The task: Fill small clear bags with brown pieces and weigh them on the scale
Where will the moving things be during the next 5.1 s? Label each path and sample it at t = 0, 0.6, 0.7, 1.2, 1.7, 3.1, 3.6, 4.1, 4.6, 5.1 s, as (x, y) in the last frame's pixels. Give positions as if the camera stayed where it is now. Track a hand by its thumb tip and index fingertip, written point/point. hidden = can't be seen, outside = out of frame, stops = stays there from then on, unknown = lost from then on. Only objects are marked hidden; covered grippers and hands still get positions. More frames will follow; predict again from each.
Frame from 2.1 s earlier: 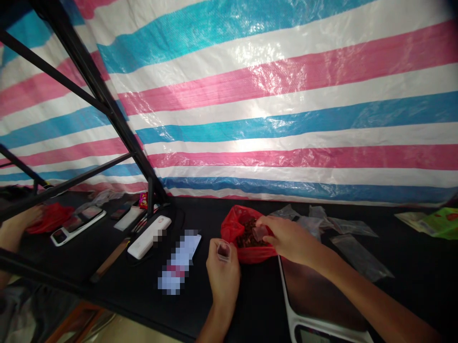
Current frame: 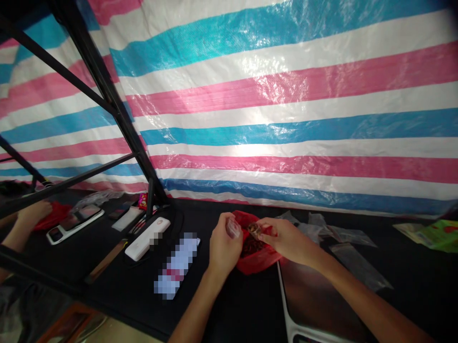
small clear zip bag: (233, 229) (246, 235) (248, 237) (247, 238) (240, 228) (228, 224) (231, 225) (230, 224) (234, 244) (231, 222)
small clear scoop cup: (257, 230) (256, 232) (256, 233) (252, 231) (256, 215) (260, 243) (258, 243) (262, 235) (259, 237) (257, 235)
left hand: (238, 228)/(235, 222) (251, 241)/(250, 232) (252, 244)/(251, 232) (257, 239)/(255, 225) (249, 225)/(245, 217) (238, 219)/(236, 215) (242, 224)/(241, 219) (239, 225)/(240, 218) (241, 226)/(241, 220) (241, 223)/(238, 214)
right hand: (258, 235)/(252, 234) (257, 238)/(253, 235) (259, 239)/(253, 233) (263, 234)/(245, 224) (260, 223)/(252, 210) (265, 249)/(259, 243) (260, 248)/(258, 245) (261, 239)/(259, 233) (263, 240)/(259, 234) (259, 241)/(256, 235)

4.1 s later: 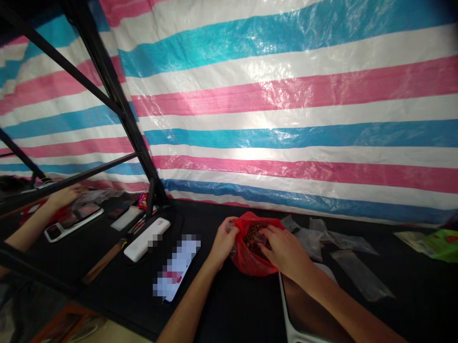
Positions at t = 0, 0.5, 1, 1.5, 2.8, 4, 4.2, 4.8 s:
small clear zip bag: (230, 227) (234, 247) (231, 225) (230, 227) (241, 240) (229, 229) (237, 232) (245, 240)
small clear scoop cup: (263, 239) (260, 241) (257, 239) (258, 225) (263, 245) (256, 240) (260, 232) (256, 234)
left hand: (240, 228)/(240, 221) (241, 230)/(242, 224) (242, 227)/(238, 217) (241, 225)/(232, 210) (250, 238)/(239, 222) (236, 223)/(228, 212) (245, 228)/(237, 215) (257, 239)/(249, 219)
right hand: (262, 243)/(259, 237) (263, 244)/(259, 238) (260, 245)/(256, 239) (262, 231)/(257, 221) (268, 251)/(258, 245) (259, 245)/(255, 242) (261, 237)/(259, 233) (261, 236)/(249, 228)

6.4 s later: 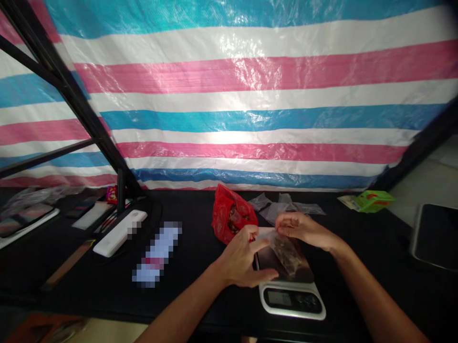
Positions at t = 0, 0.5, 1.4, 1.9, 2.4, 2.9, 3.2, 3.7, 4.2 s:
small clear zip bag: (285, 253) (281, 254) (281, 254) (274, 243) (257, 214) (241, 210) (274, 226) (283, 245) (283, 245)
red plastic bag of brown pieces: (233, 216) (234, 210) (238, 208) (232, 212) (229, 214) (223, 216) (225, 215) (228, 215) (230, 215)
left hand: (274, 273)/(270, 240) (239, 231)/(249, 215) (234, 226)/(243, 216) (213, 214)/(215, 204) (213, 213)/(215, 204) (212, 213)/(215, 204) (212, 213)/(215, 204) stops
right hand: (277, 230)/(278, 233) (282, 207)/(276, 210) (273, 220)/(273, 216) (272, 250)/(266, 228) (252, 219)/(247, 207) (239, 214)/(232, 201) (264, 230)/(261, 215) (296, 228)/(292, 216) (312, 229)/(310, 227)

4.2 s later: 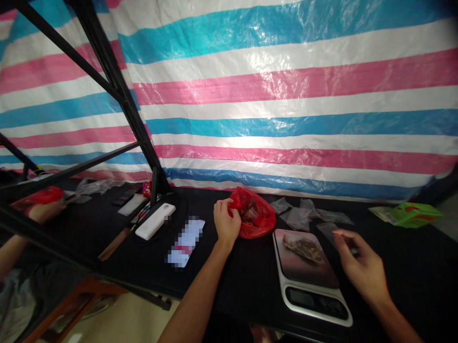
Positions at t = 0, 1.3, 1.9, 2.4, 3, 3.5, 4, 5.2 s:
small clear zip bag: (304, 250) (284, 224) (258, 213) (304, 240) (303, 253) (303, 253) (303, 253) (259, 215)
right hand: (336, 235)/(333, 234) (277, 230)/(271, 216) (256, 217)/(249, 206) (294, 244)/(290, 229) (340, 232)/(328, 233) (339, 237)/(328, 239) (335, 238)/(323, 241) (256, 218)/(250, 208)

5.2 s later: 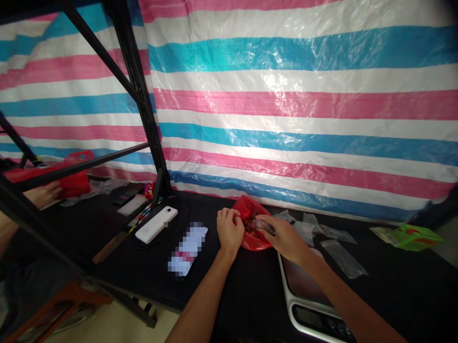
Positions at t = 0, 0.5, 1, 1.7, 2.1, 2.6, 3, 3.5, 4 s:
small clear zip bag: (264, 226) (306, 263) (309, 271) (309, 271) (309, 271) (306, 265) (274, 231) (265, 230) (268, 230)
right hand: (262, 229)/(255, 218) (298, 265)/(293, 245) (350, 241)/(337, 241) (340, 247)/(321, 252) (337, 248)/(320, 254) (300, 268)/(296, 251) (271, 234)/(263, 224) (263, 233)/(255, 223) (265, 232)/(258, 221)

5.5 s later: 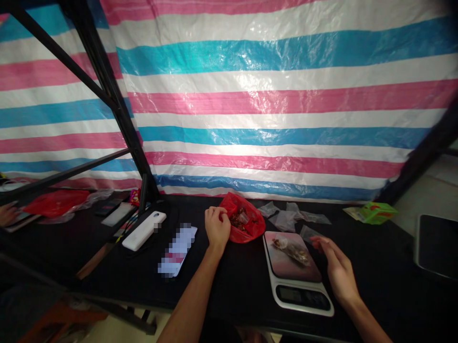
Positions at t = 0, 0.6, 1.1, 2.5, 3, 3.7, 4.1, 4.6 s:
small clear zip bag: (291, 251) (291, 251) (288, 245) (281, 233) (281, 233) (274, 228) (272, 230) (269, 229)
left hand: (220, 215)/(226, 214) (220, 215)/(227, 214) (222, 215)/(228, 214) (269, 238)/(268, 240) (271, 237)/(270, 237) (271, 228)/(269, 216) (266, 223)/(273, 218) (263, 218)/(269, 220)
right hand: (321, 240)/(312, 241) (319, 240)/(309, 243) (282, 248)/(280, 232) (278, 220)/(280, 217) (277, 221)/(279, 218) (280, 225)/(280, 220) (280, 221)/(277, 217) (279, 221)/(275, 223)

